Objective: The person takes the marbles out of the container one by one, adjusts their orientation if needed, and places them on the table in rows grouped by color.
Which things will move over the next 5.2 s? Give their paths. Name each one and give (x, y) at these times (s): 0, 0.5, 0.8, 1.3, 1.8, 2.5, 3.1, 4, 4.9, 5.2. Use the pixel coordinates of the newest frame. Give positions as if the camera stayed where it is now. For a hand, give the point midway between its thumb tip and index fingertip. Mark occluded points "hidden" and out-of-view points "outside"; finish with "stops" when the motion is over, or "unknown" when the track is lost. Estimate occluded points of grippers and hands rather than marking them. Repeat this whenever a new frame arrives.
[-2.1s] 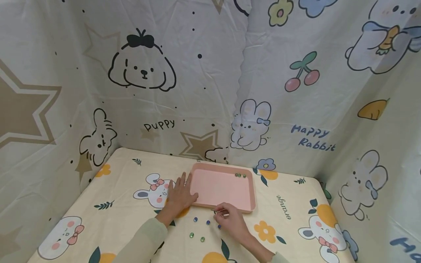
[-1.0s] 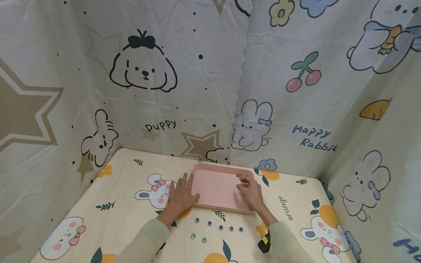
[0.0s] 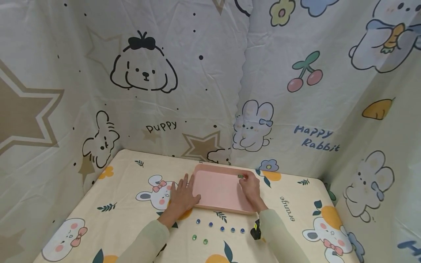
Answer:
green glass marble: (241, 176) (241, 176) (241, 176) (242, 176) (242, 176) (241, 176) (240, 175) (238, 186) (226, 217) (221, 228)
right hand: (241, 175) (240, 175) (240, 175) (240, 175) (240, 175) (238, 173) (236, 173) (235, 185) (224, 214) (221, 225)

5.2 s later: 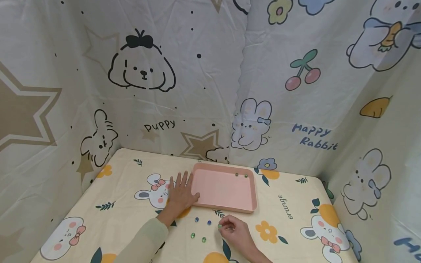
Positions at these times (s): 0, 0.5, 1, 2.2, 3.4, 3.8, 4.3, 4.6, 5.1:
green glass marble: (220, 226) (217, 238) stops
right hand: (219, 224) (216, 236) (216, 238) (217, 239) (234, 184) (237, 175) stops

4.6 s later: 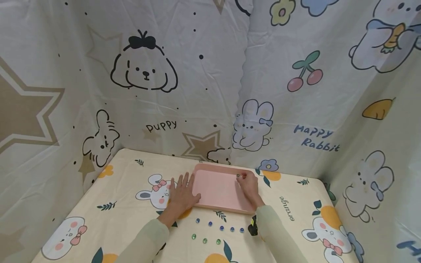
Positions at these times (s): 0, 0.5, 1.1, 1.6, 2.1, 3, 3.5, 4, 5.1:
green glass marble: (238, 176) (238, 176) (238, 176) (238, 177) (236, 176) (238, 187) (237, 202) (234, 221) (232, 239)
right hand: (238, 175) (237, 175) (238, 174) (238, 176) (235, 175) (236, 186) (235, 200) (233, 219) (231, 236)

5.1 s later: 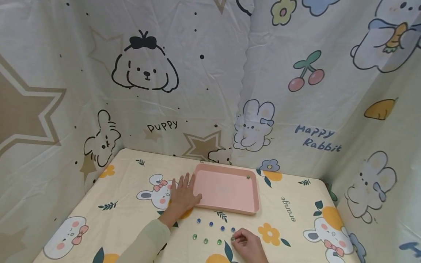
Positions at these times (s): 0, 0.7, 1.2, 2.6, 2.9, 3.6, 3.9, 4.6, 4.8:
green glass marble: (248, 178) (248, 178) (248, 178) (248, 178) (248, 177) hidden hidden (239, 170) (238, 170)
right hand: (232, 237) (231, 237) (231, 236) (247, 176) (247, 176) (246, 175) (245, 175) (236, 170) (236, 169)

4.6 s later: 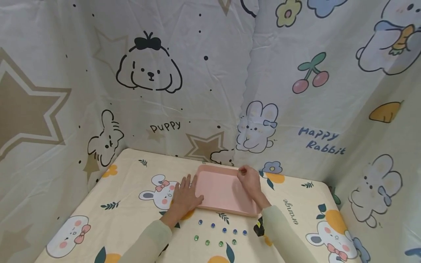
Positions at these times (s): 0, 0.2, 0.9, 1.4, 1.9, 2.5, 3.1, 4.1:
green glass marble: (241, 171) (241, 171) (246, 175) (247, 189) (246, 211) (244, 231) (244, 240) (243, 242)
right hand: (238, 171) (238, 171) (244, 174) (245, 187) (245, 208) (242, 229) (243, 238) (242, 239)

